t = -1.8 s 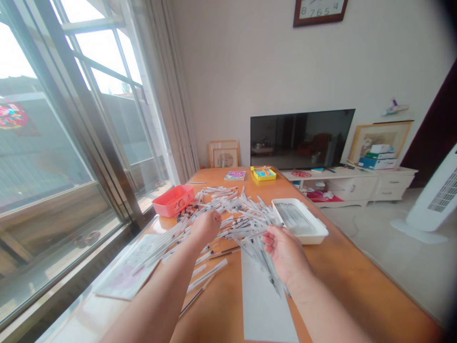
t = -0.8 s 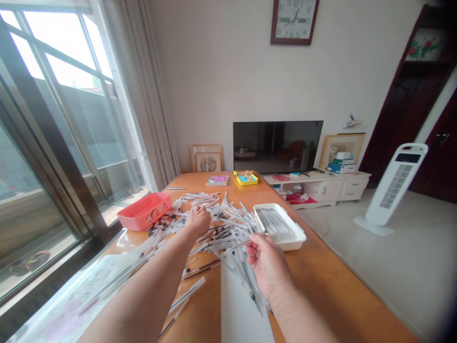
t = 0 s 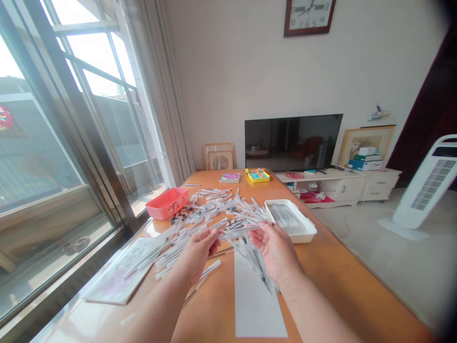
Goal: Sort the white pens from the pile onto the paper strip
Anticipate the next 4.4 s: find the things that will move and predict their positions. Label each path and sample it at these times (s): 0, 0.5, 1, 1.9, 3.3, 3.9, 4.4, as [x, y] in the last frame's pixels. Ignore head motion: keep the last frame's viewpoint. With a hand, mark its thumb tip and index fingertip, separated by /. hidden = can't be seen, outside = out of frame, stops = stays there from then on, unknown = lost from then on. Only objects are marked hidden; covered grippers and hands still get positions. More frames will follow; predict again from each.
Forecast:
white pen: [246, 230] [241, 233] [235, 236] [226, 246] [235, 232] [237, 240] [282, 213]
left hand: [220, 229]/[223, 237] [219, 232]/[221, 241] [213, 229]/[218, 237] [216, 233]/[221, 234] [215, 234]/[218, 235] [229, 244]/[229, 249] [224, 237]/[224, 242]
right hand: [260, 223]/[261, 224] [254, 225]/[255, 228] [239, 239]/[243, 242] [230, 251]/[225, 252] [251, 229]/[249, 226] [238, 232]/[237, 239] [282, 214]/[283, 214]

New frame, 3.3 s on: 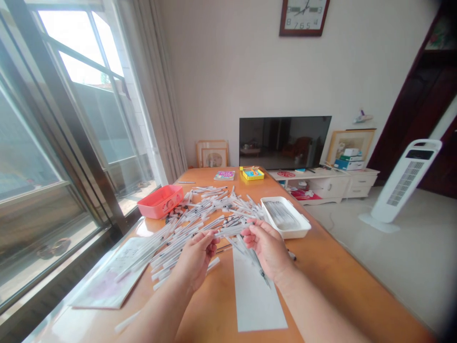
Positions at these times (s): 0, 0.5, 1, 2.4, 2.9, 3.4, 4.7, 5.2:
white pen: [235, 230] [238, 237] [279, 210] hidden hidden hidden hidden hidden
left hand: [215, 232]/[217, 233] [230, 241]/[230, 246] [225, 235]/[224, 239] [210, 227]/[209, 232] [203, 227]/[201, 229] [218, 225]/[220, 226] [223, 233]/[223, 235] [226, 220]/[226, 222]
right hand: [251, 226]/[249, 223] [239, 229]/[238, 236] [279, 211]/[280, 211] [284, 211]/[281, 208] [271, 218]/[270, 223] [268, 221]/[266, 223] [258, 222]/[256, 229] [264, 217]/[260, 223]

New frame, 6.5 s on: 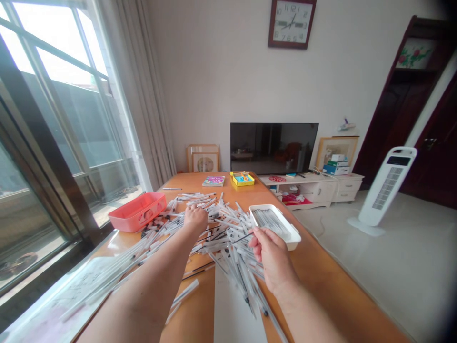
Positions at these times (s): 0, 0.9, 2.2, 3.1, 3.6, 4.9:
thin black ink refill: [243, 237] [247, 239] [237, 248] [226, 264] [227, 264] hidden
translucent white pen barrel: hidden hidden [190, 286] [197, 317] [197, 317] [212, 286]
right hand: [256, 227]/[252, 234] [257, 229]/[254, 236] [248, 236]/[245, 237] [239, 242]/[234, 246] [239, 244]/[235, 245] [211, 288]/[213, 297]

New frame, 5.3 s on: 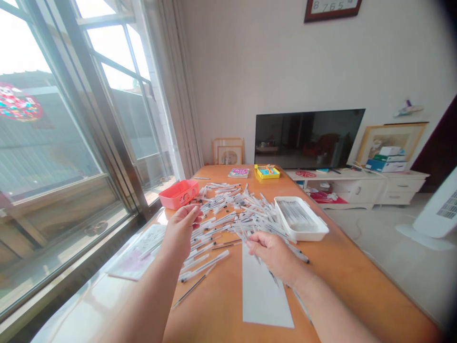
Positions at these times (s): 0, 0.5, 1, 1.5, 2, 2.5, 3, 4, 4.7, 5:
translucent white pen barrel: [251, 246] [253, 236] [258, 228] [259, 224] [252, 231] [248, 234] stops
small black pen end plug: hidden hidden hidden [231, 200] [228, 217] [230, 222] [230, 223] [232, 221] [235, 219] [231, 221]
left hand: [200, 206]/[201, 208] [214, 209]/[213, 211] [227, 211]/[227, 210] [233, 204]/[232, 204] [228, 217]/[228, 216] [229, 224]/[230, 223] [231, 224]/[230, 226] [232, 223]/[234, 220] [237, 226]/[236, 219] [229, 217]/[232, 218]
right hand: [249, 243]/[250, 251] [253, 239]/[253, 246] [259, 230]/[258, 236] [261, 229]/[259, 235] [259, 234]/[251, 231] [255, 238]/[248, 236] [256, 240]/[249, 238] [252, 237]/[253, 249] [253, 235]/[255, 249] [251, 237]/[248, 247]

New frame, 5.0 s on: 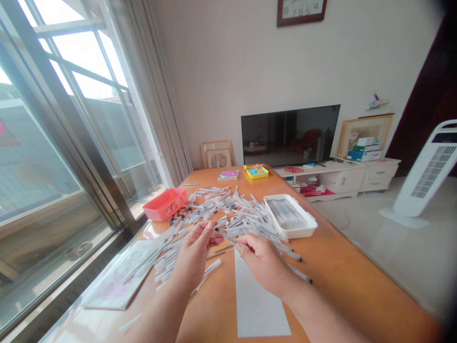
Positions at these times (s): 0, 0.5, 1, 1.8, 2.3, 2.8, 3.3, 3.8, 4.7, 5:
translucent white pen barrel: [235, 241] [233, 243] [233, 245] [233, 245] [233, 246] [233, 246] [232, 248] stops
left hand: [215, 225]/[219, 226] [217, 229]/[223, 232] [216, 228]/[217, 240] [216, 229]/[218, 232] [215, 228]/[216, 236] [216, 229]/[217, 238] [216, 230]/[220, 236] stops
right hand: [240, 244]/[238, 255] [238, 244]/[244, 261] [237, 244]/[241, 264] [238, 245]/[241, 263] [238, 246]/[240, 263] [238, 246]/[239, 264] [234, 249]/[237, 263] stops

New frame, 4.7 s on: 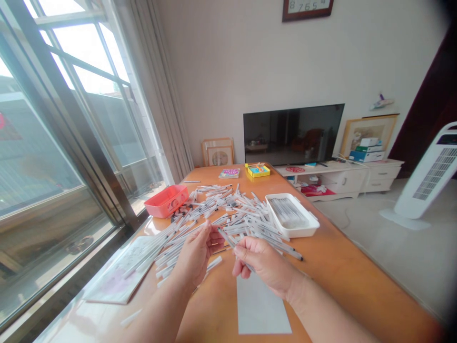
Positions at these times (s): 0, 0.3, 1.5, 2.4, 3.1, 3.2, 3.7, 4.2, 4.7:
translucent white pen barrel: [235, 248] [234, 248] [242, 261] [247, 246] [247, 239] [250, 235] [251, 228] [254, 229] [247, 233]
small black pen end plug: [220, 230] [221, 230] hidden hidden hidden [270, 223] [275, 225] [277, 221] [270, 228]
clear pen cap: hidden hidden hidden hidden [196, 209] [202, 217] [218, 235] [227, 235] [224, 235]
right hand: [235, 247]/[238, 259] [234, 248]/[236, 260] [241, 244]/[243, 249] [253, 230]/[254, 236] [256, 228]/[258, 230] [257, 227]/[260, 229] [259, 224]/[262, 225] [263, 221]/[265, 224] [255, 227]/[258, 229]

